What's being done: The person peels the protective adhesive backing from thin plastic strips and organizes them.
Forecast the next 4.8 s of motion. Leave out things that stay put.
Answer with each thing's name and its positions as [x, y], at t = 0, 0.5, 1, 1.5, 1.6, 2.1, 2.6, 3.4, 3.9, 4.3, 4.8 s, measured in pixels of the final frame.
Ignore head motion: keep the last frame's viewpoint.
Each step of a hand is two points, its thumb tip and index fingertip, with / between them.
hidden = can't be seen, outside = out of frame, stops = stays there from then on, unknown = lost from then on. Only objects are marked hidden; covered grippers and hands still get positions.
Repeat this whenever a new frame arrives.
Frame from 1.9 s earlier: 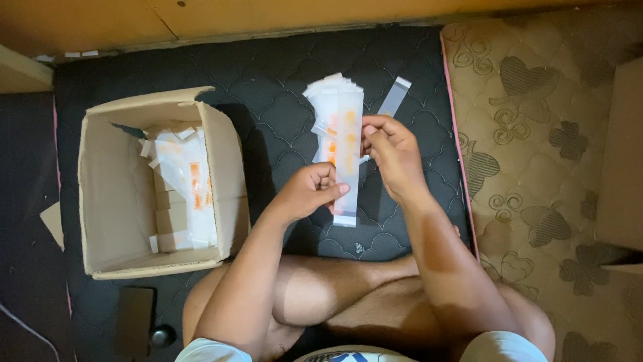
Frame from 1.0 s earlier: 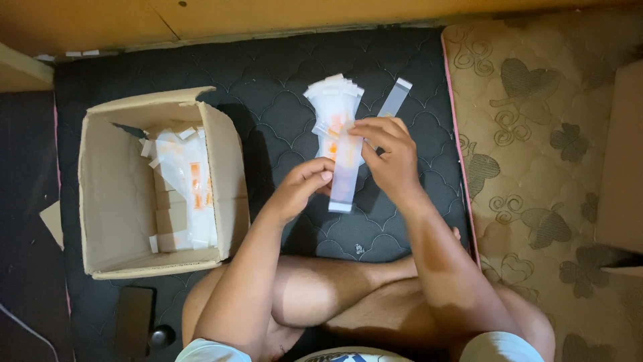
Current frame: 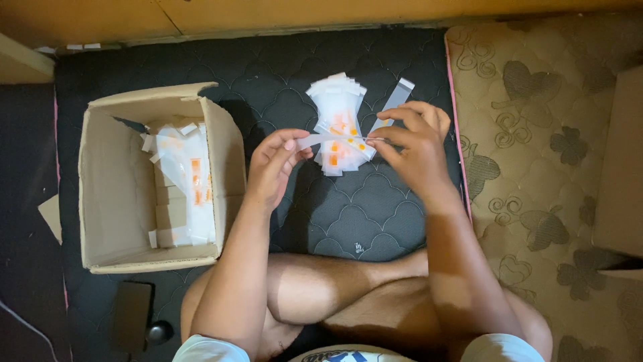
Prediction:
translucent plastic strip with orange print: [337, 139] [342, 139] [340, 142] [338, 142] [334, 142] [319, 132] [309, 133] [350, 113] [334, 137] [163, 170] [177, 177]
left hand: [295, 142]/[305, 133] [298, 140]/[302, 140] [297, 134]/[302, 149] [289, 132]/[295, 143] [285, 131]/[292, 140] [315, 150]/[302, 120] [304, 147]/[291, 122] [323, 141]/[317, 119] [324, 151]/[322, 135] [143, 189]/[146, 188] [192, 209]/[185, 206]
right hand: [369, 140]/[371, 137] [376, 143]/[380, 139] [387, 127]/[383, 137] [389, 123]/[374, 134] [384, 133]/[373, 138] [362, 159]/[355, 146] [354, 154]/[355, 136] [371, 130]/[370, 111] [350, 138]/[344, 124] [190, 163]/[184, 154] [193, 155]/[194, 161]

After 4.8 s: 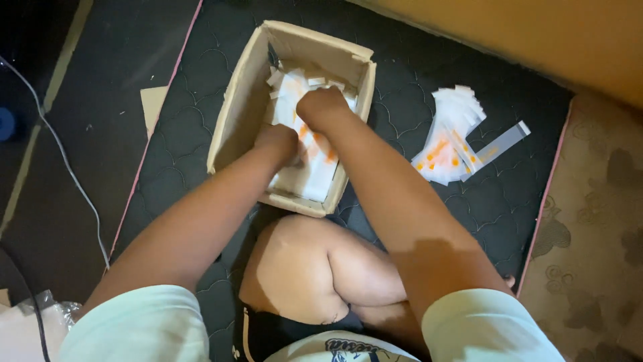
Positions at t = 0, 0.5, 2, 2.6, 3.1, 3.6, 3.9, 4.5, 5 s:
translucent plastic strip with orange print: hidden hidden [507, 152] [519, 157] [513, 142] [513, 144] [507, 149] [493, 174] [523, 182]
left hand: [293, 161]/[287, 155] [287, 149]/[285, 146] [465, 129]/[460, 127] [475, 134]/[471, 131] [466, 120]/[461, 116] [469, 121]/[462, 118] [472, 121]/[467, 116] [497, 139]/[491, 135] [497, 237]/[492, 229]
right hand: [316, 114]/[313, 119] [321, 113]/[311, 119] [563, 164]/[561, 165] [511, 158]/[507, 153] [584, 167]/[554, 157] [581, 168]/[557, 153] [569, 173]/[557, 160] [512, 165]/[503, 161] [544, 157]/[530, 159]

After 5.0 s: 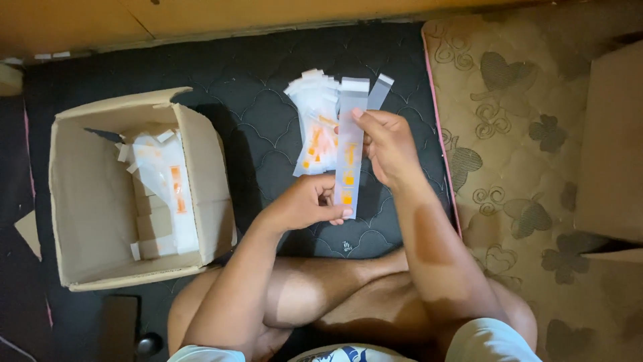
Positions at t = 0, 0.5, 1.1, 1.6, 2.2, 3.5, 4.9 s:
translucent plastic strip with orange print: [350, 149] [350, 148] [362, 127] [350, 122] [351, 126] [344, 118] [343, 117]
left hand: [350, 215]/[345, 209] [351, 215]/[352, 201] [331, 182]/[326, 177] [293, 133]/[288, 120] [288, 129]/[286, 120] [275, 125]/[275, 118] [270, 125]/[272, 121]
right hand: [357, 114]/[350, 120] [354, 114]/[349, 116] [385, 98]/[377, 99] [397, 123]/[378, 128] [352, 133]/[338, 136] [396, 111]/[392, 113] [430, 105]/[402, 104]

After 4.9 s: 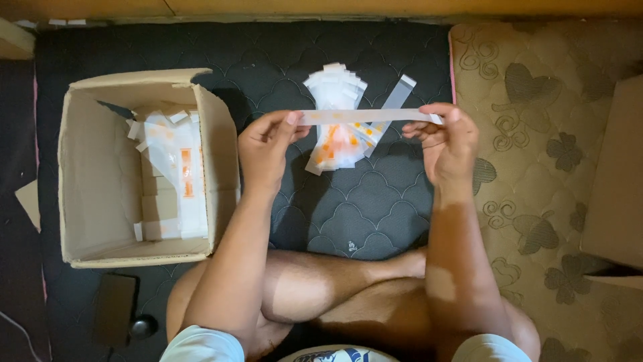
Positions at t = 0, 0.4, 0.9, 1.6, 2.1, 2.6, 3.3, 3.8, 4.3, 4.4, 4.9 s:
translucent plastic strip with orange print: [368, 116] [360, 115] [361, 115] [362, 117] [388, 143] [355, 125] [333, 165] [371, 147] [369, 160] [369, 159] [361, 121]
left hand: [294, 117]/[296, 113] [302, 121]/[297, 111] [296, 118]/[294, 112] [295, 118]/[295, 113] [328, 137]/[331, 131] [291, 119]/[290, 113] [326, 137]/[332, 129] [358, 186]/[352, 181] [364, 199]/[355, 193] [362, 199]/[354, 193] [311, 139]/[312, 127]
right hand: [458, 112]/[428, 108] [417, 114]/[425, 95] [417, 112]/[423, 105] [426, 108]/[425, 95] [345, 132]/[345, 132] [398, 113]/[398, 116] [343, 163]/[340, 153] [384, 114]/[385, 114] [377, 117]/[378, 118] [377, 116]/[378, 117] [403, 114]/[409, 108]

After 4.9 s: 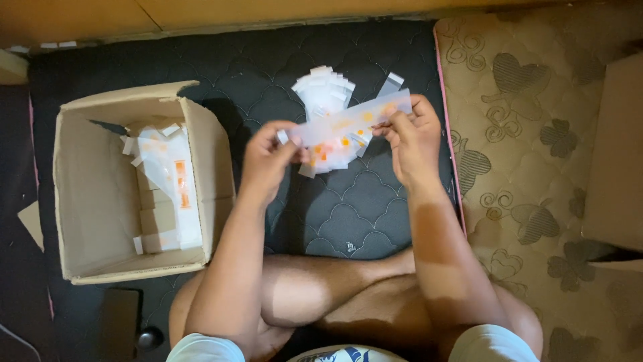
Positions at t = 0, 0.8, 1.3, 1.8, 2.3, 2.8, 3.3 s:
translucent plastic strip with orange print: [347, 120] [330, 148] [337, 141] [337, 139] [336, 136] [335, 136] [321, 152]
left hand: [299, 141]/[299, 128] [317, 142]/[320, 141] [283, 127]/[285, 127] [281, 128]/[284, 127] [282, 127]/[285, 126] [281, 126]/[284, 122] [284, 120]/[277, 105]
right hand: [388, 111]/[393, 104] [343, 150]/[340, 146] [382, 137]/[380, 132] [382, 136]/[382, 129] [383, 132]/[381, 124] [382, 135]/[379, 126] [363, 177]/[354, 172]

